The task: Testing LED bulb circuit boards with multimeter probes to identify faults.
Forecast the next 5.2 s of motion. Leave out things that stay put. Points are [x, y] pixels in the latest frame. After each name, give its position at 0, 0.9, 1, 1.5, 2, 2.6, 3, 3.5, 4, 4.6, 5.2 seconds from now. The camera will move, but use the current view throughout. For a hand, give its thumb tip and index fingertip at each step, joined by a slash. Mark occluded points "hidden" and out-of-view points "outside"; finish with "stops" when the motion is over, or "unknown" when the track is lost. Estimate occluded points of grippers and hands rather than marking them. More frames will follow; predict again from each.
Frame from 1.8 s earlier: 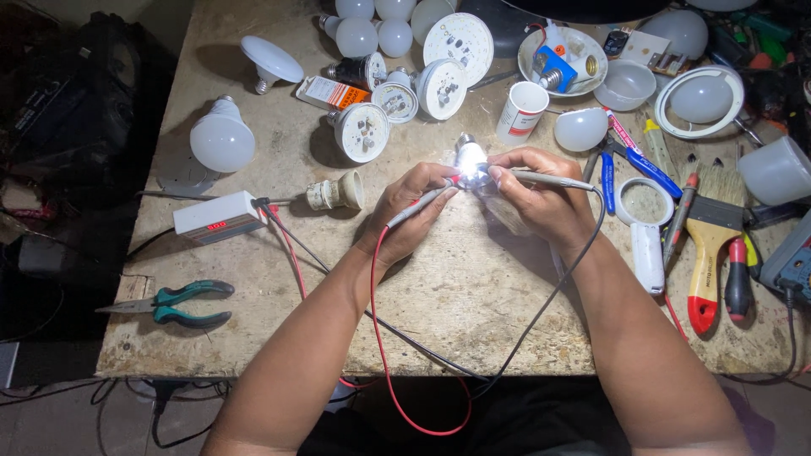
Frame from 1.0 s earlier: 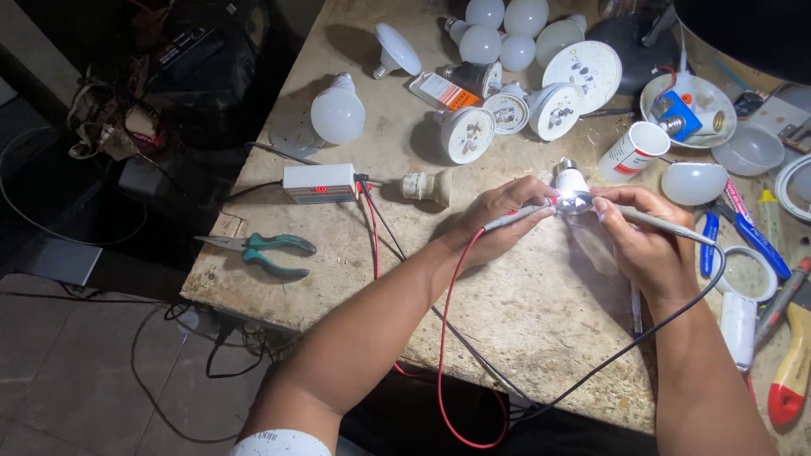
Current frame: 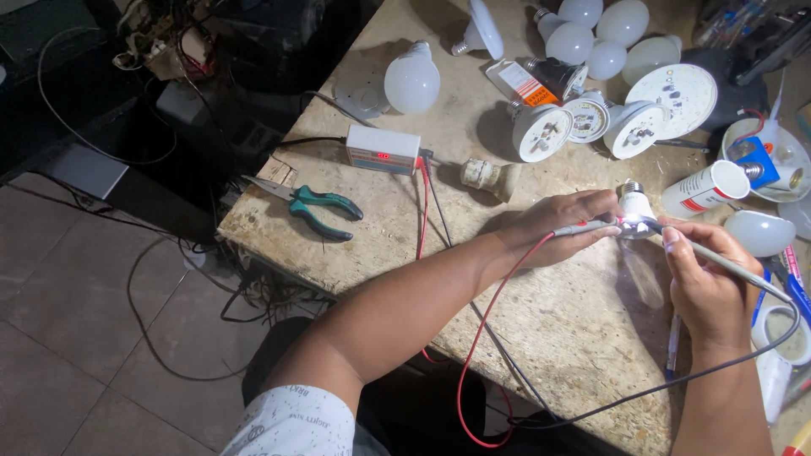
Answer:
small white LED bulb with exposed circuit board: [636, 210] [639, 213] [638, 211] [654, 216] [657, 216] [650, 214] [655, 214] [652, 212] [658, 213] [657, 213] [670, 217]
grey test probe with red tip and lead: [585, 228] [591, 228] [587, 228] [591, 229] [581, 214] [576, 209] [590, 216] [593, 220] [598, 222] [597, 223] [589, 215]
grey test probe with black lead: [717, 257] [724, 262] [726, 262] [732, 269] [735, 270] [732, 273] [735, 270] [741, 270] [743, 269] [738, 268] [741, 296]
left hand: [616, 231]/[620, 220] [621, 233]/[625, 218] [619, 232]/[623, 220] [629, 231]/[623, 221] [623, 217]/[605, 209] [621, 210]/[603, 201] [633, 222]/[616, 212] [635, 223]/[623, 216] [638, 225]/[629, 218] [638, 224]/[628, 220] [638, 216]/[625, 210]
right hand: [673, 230]/[668, 224] [677, 231]/[672, 227] [675, 230]/[671, 227] [675, 234]/[677, 232] [677, 230]/[677, 227] [675, 231]/[672, 229] [679, 232]/[673, 231] [680, 229]/[675, 228] [679, 230]/[678, 227] [681, 227]/[679, 223] [725, 233]/[721, 214]

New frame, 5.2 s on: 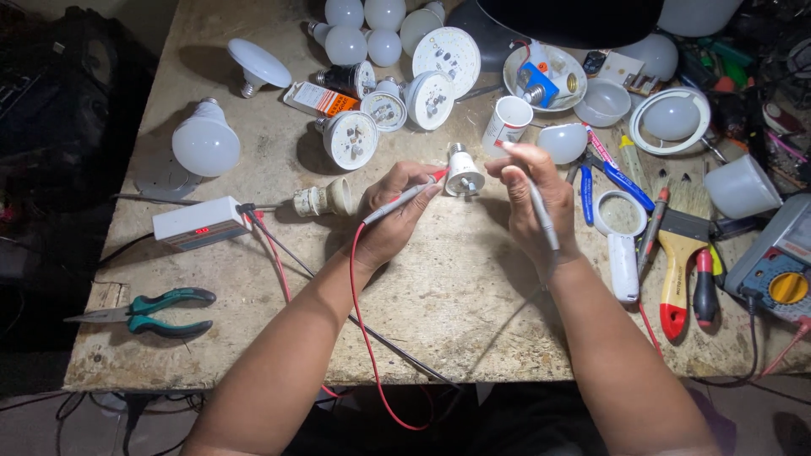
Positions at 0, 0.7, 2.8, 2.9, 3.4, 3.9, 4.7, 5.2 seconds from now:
small white LED bulb with exposed circuit board: [463, 172] [557, 116] hidden hidden hidden hidden [453, 156] [440, 158]
grey test probe with red tip and lead: [402, 200] [389, 193] [402, 163] [391, 171] [296, 227] [342, 194] [396, 155] [394, 177]
grey test probe with black lead: [541, 213] [576, 181] hidden hidden hidden hidden [479, 180] [480, 180]
white plastic cup with red label: [507, 124] [507, 124] hidden hidden hidden hidden hidden [415, 177]
left hand: [438, 183]/[429, 182] [408, 163]/[422, 159] [417, 177]/[399, 144] [399, 186]/[387, 154] [374, 290]/[345, 235] [370, 214]/[355, 173] [468, 183]/[415, 122] [448, 188]/[416, 152]
right hand: [504, 168]/[498, 151] [524, 142]/[583, 129] unknown

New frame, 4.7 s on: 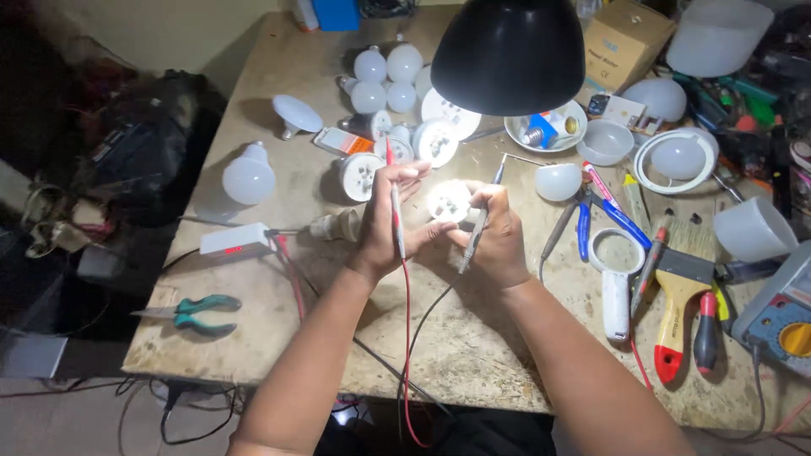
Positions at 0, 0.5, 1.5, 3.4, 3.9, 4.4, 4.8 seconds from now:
small white LED bulb with exposed circuit board: [450, 203] [434, 206] [431, 206] hidden hidden hidden hidden
grey test probe with red tip and lead: [395, 203] [395, 220] [394, 219] hidden hidden hidden [359, 277]
grey test probe with black lead: [482, 222] [477, 226] [475, 225] hidden hidden hidden [468, 209]
white plastic cup with red label: hidden [410, 216] [416, 217] hidden hidden hidden [436, 234]
left hand: [457, 228]/[413, 175] [441, 231]/[414, 200] [434, 229]/[410, 203] unknown
right hand: [441, 231]/[477, 208] [424, 229]/[464, 213] [425, 228]/[463, 212] unknown

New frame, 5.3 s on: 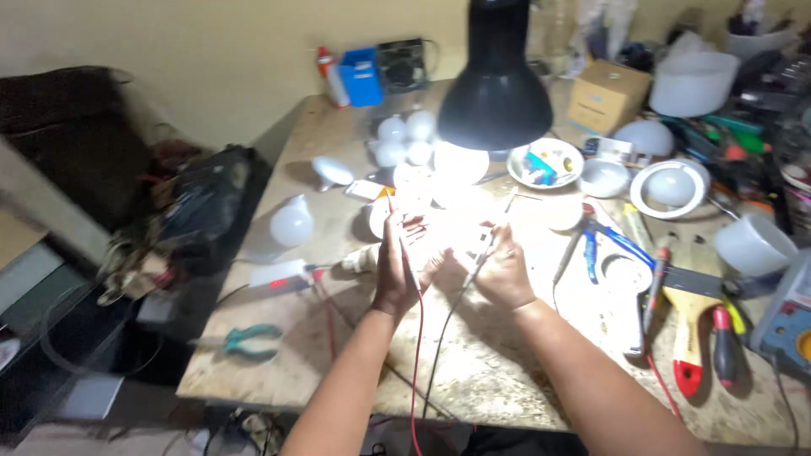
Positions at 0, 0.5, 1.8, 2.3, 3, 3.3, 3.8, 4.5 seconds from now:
grey test probe with red tip and lead: [402, 247] [417, 246] [410, 241] [391, 237] [411, 244] [413, 245] [393, 233] [388, 233]
white marker pen with red end: [582, 212] [582, 212] [582, 212] [595, 213] [587, 219] [603, 198] [510, 214] [503, 219]
translucent pink marker cap: hidden hidden hidden hidden hidden hidden [451, 229] [403, 224]
small frosted bulb dome: [542, 211] [542, 211] [542, 211] [542, 211] [504, 209] [492, 199] stops
left hand: [440, 254]/[410, 210] [454, 255]/[429, 212] [444, 257]/[427, 212] [409, 223]/[411, 212] [452, 264]/[427, 222] [451, 263]/[429, 223] [412, 237]/[423, 224] [407, 224]/[409, 221]
right hand: [456, 256]/[481, 226] [449, 255]/[471, 228] [530, 217]/[516, 200] [604, 220]/[605, 209] [589, 223]/[593, 218] [609, 211]/[612, 201] [496, 214]/[495, 209] [478, 216]/[478, 211]

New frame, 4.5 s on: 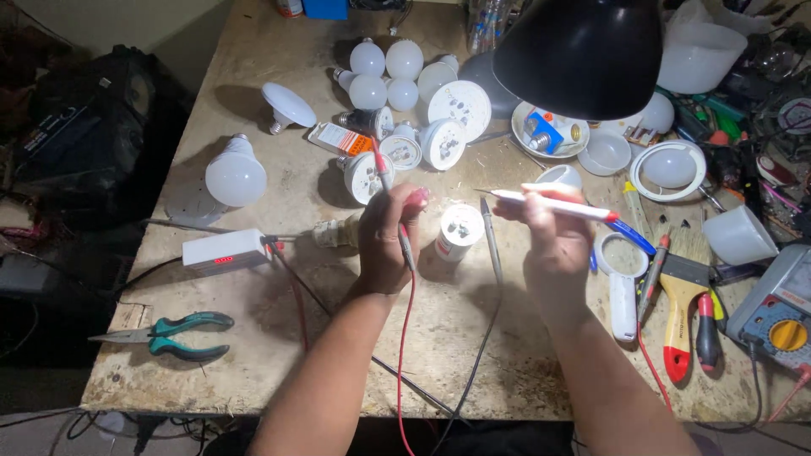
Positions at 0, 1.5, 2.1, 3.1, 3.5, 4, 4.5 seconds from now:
grey test probe with red tip and lead: [395, 209] [414, 216] [414, 211] [405, 210] [405, 209] [399, 220] [398, 212]
grey test probe with black lead: [490, 238] [490, 238] [490, 238] [490, 238] [490, 238] [490, 238] [512, 214]
white marker pen with red end: [554, 205] [534, 209] [541, 210] [576, 177] [522, 193] [536, 182] [547, 169]
translucent pink marker cap: [417, 199] [437, 205] [443, 208] [513, 200] [501, 218] [520, 219] hidden
left hand: [422, 199]/[424, 196] [442, 209]/[440, 202] [450, 208]/[450, 192] [439, 210]/[440, 188] [433, 205]/[433, 186] [417, 203]/[417, 169] [422, 195]/[430, 176]
right hand: [528, 201]/[521, 193] [503, 209]/[506, 203] [503, 210]/[507, 203] [544, 186]/[533, 192] [505, 206]/[511, 214] [518, 194]/[547, 200] [516, 216]/[500, 198]

